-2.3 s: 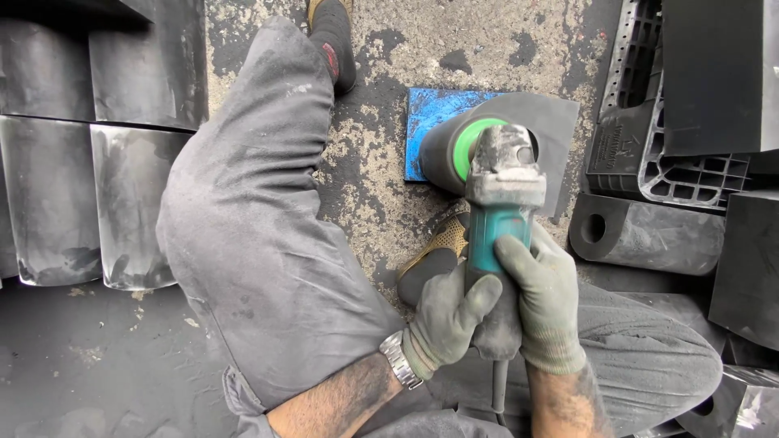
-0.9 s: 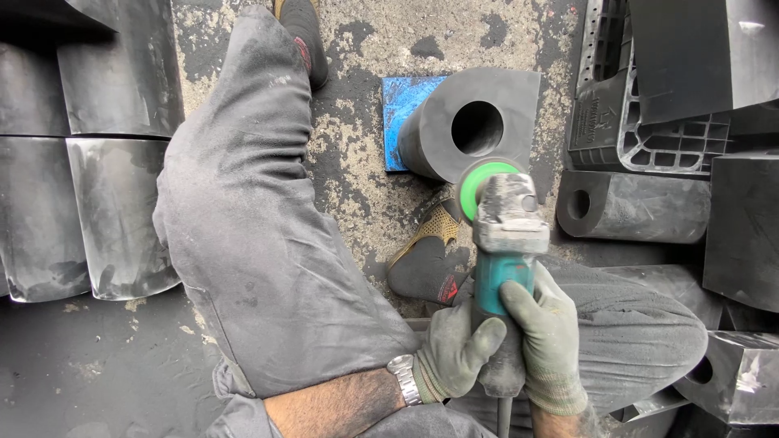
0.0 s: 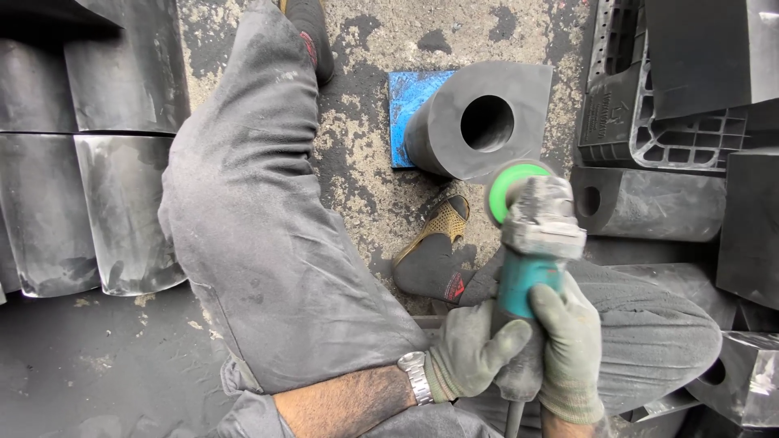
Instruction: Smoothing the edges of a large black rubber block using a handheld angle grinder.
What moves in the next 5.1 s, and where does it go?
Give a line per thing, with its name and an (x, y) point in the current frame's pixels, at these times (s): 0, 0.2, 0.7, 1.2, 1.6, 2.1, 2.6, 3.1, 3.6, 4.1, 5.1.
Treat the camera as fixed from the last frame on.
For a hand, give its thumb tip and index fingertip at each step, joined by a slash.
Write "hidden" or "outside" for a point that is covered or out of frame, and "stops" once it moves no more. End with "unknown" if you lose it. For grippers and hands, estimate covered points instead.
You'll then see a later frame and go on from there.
teal angle grinder with green disc: (532, 273) (528, 276) (536, 273) (575, 299) (558, 274) (549, 270) (536, 268) (543, 264) (551, 266) (554, 270) (544, 271)
left hand: (528, 330)/(514, 321) (519, 332)/(505, 322) (528, 326)/(514, 321) (571, 382)/(550, 353) (565, 308)/(539, 299) (553, 304)/(537, 311) (541, 302)/(526, 307) (542, 296)/(529, 302) (547, 295)/(537, 302) (548, 304)/(539, 306) (540, 303)/(530, 304)
right hand: (541, 287)/(526, 263) (537, 289)/(521, 269) (544, 286)/(529, 261) (608, 290)/(564, 266) (578, 261)/(542, 258) (564, 255)/(531, 255) (545, 256)/(524, 252) (553, 248)/(525, 248) (563, 250)/(530, 252) (567, 254)/(536, 252) (554, 254)/(525, 255)

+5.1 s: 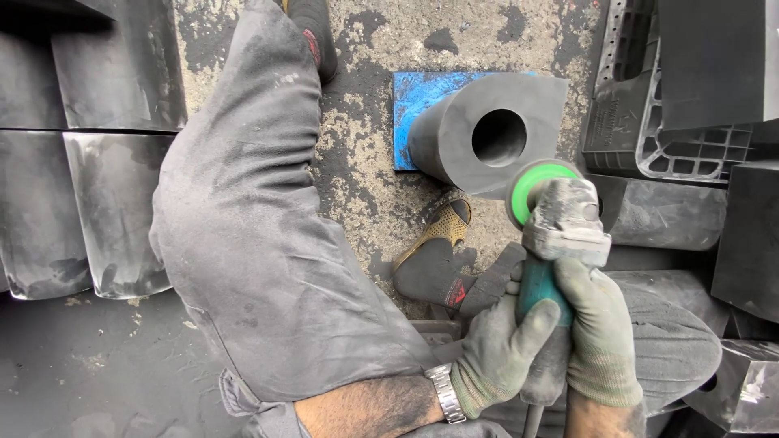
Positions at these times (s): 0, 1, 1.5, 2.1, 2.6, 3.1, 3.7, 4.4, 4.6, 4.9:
teal angle grinder with green disc: (554, 276) (572, 277) (575, 287) (539, 268) (562, 273) (576, 290) (568, 273) (564, 251) (524, 269) (552, 271)
black rubber block with round hole: (492, 136) (492, 136) (508, 125) (488, 130) stops
left hand: (550, 310)/(537, 308) (570, 307)/(551, 294) (532, 129)/(504, 106) (466, 126)/(461, 86) (469, 116)/(464, 88) (472, 122)/(464, 85) (465, 124)/(460, 90) (469, 82)/(481, 71) (457, 93)/(467, 80) (464, 86)/(477, 74)
right hand: (565, 260)/(534, 259) (600, 265)/(562, 252) (593, 282)/(557, 264) (545, 260)/(521, 251) (572, 262)/(544, 248) (593, 282)/(560, 263) (584, 262)/(547, 250) (575, 241)/(542, 228) (525, 263)/(506, 252) (558, 260)/(532, 245)

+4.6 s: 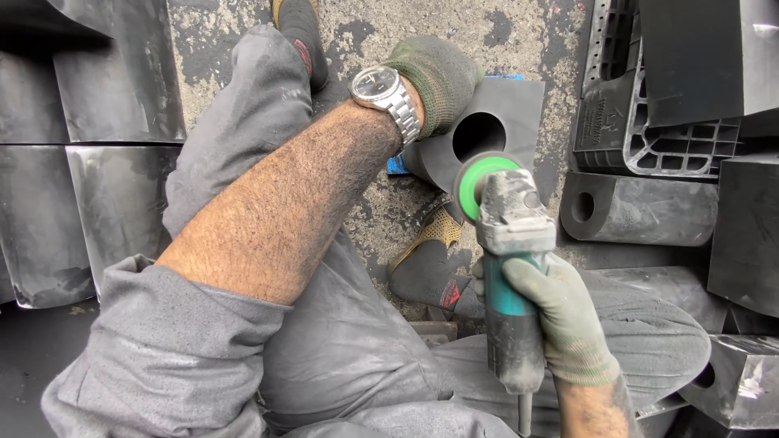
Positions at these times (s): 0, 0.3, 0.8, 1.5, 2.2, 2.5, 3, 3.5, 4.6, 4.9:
teal angle grinder with green disc: (512, 269) (538, 271) (532, 281) (510, 277) (550, 270) (508, 279) (508, 282) (503, 283) (540, 276) (610, 292)
left hand: (444, 102)/(454, 90) (451, 96)/(463, 84) (458, 97)/(463, 87) (451, 90)/(462, 79) (450, 90)/(467, 83) (441, 98)/(471, 81) (444, 89)/(464, 80) (447, 84)/(466, 74) (442, 95)/(472, 78) (449, 90)/(477, 83)
right hand: (512, 264)/(495, 254) (543, 259)/(519, 246) (533, 275)/(510, 265) (505, 271)/(489, 261) (557, 259)/(536, 244) (506, 273)/(490, 265) (506, 277)/(491, 269) (499, 278)/(481, 265) (545, 269)/(520, 251) (634, 289)/(591, 262)

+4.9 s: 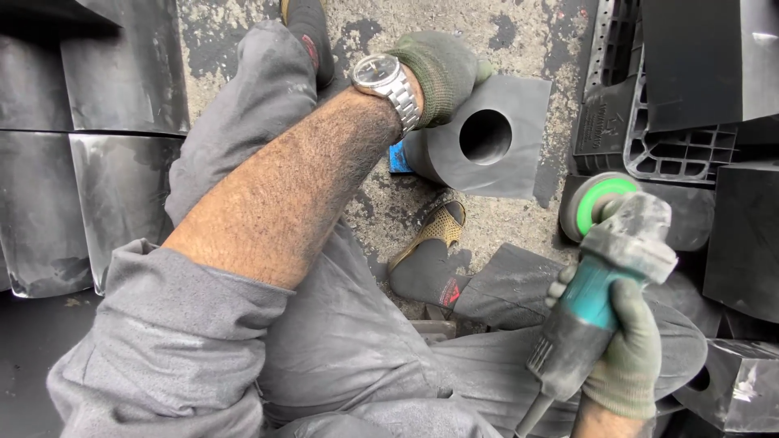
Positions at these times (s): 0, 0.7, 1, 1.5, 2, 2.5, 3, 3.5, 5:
teal angle grinder with green disc: (602, 288) (539, 252) (549, 279) (547, 277) (551, 292) (538, 258) (547, 293) (548, 231) (542, 277)
left hand: (446, 86)/(475, 79) (441, 92)/(464, 80) stops
right hand: (627, 285)/(584, 259) (546, 246)/(516, 238) (559, 276)/(531, 260) (558, 274)/(529, 261) (564, 290)/(535, 272) (550, 251)/(522, 236) (557, 291)/(531, 270) (564, 222)/(531, 214) (550, 273)/(523, 259)

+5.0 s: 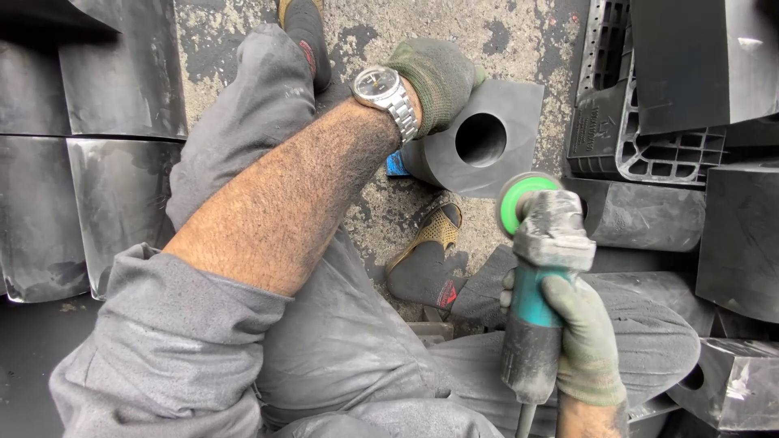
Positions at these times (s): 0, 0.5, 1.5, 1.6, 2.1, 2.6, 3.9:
teal angle grinder with green disc: (544, 283) (546, 290) (553, 300) (578, 301) (563, 291) (533, 293) (529, 279)
right hand: (552, 280)/(525, 265) (555, 286)/(528, 271) (565, 295)/(538, 275) (592, 300)/(560, 280) (575, 288)/(545, 272) (540, 290)/(515, 270) (531, 275)/(510, 254)

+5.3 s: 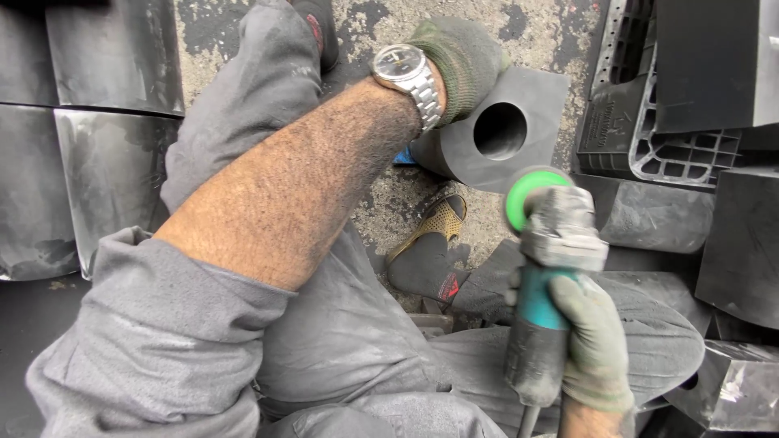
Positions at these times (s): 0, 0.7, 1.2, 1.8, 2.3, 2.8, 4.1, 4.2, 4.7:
teal angle grinder with green disc: (550, 283) (549, 286) (556, 291) (624, 310) (622, 321) (575, 307) (621, 297) (621, 297) (602, 287)
black rubber block with round hole: (495, 130) (495, 124) (500, 127) (504, 126) (498, 126) (498, 126) (519, 118) (517, 112) (442, 127)
left hand: (469, 78)/(481, 69) (475, 71)/(474, 67) (476, 76)/(474, 71) (484, 80)/(476, 70) (542, 263)/(561, 200) (373, 154)/(335, 143) (525, 183)/(504, 153) (537, 181)/(504, 154) (407, 85)/(374, 93)
right hand: (557, 281)/(533, 256) (559, 281)/(533, 260) (568, 287)/(539, 268) (657, 313)/(614, 280) (653, 329)/(612, 292) (591, 306)/(555, 284) (653, 302)/(609, 273) (652, 302)/(613, 273) (624, 290)/(585, 260)

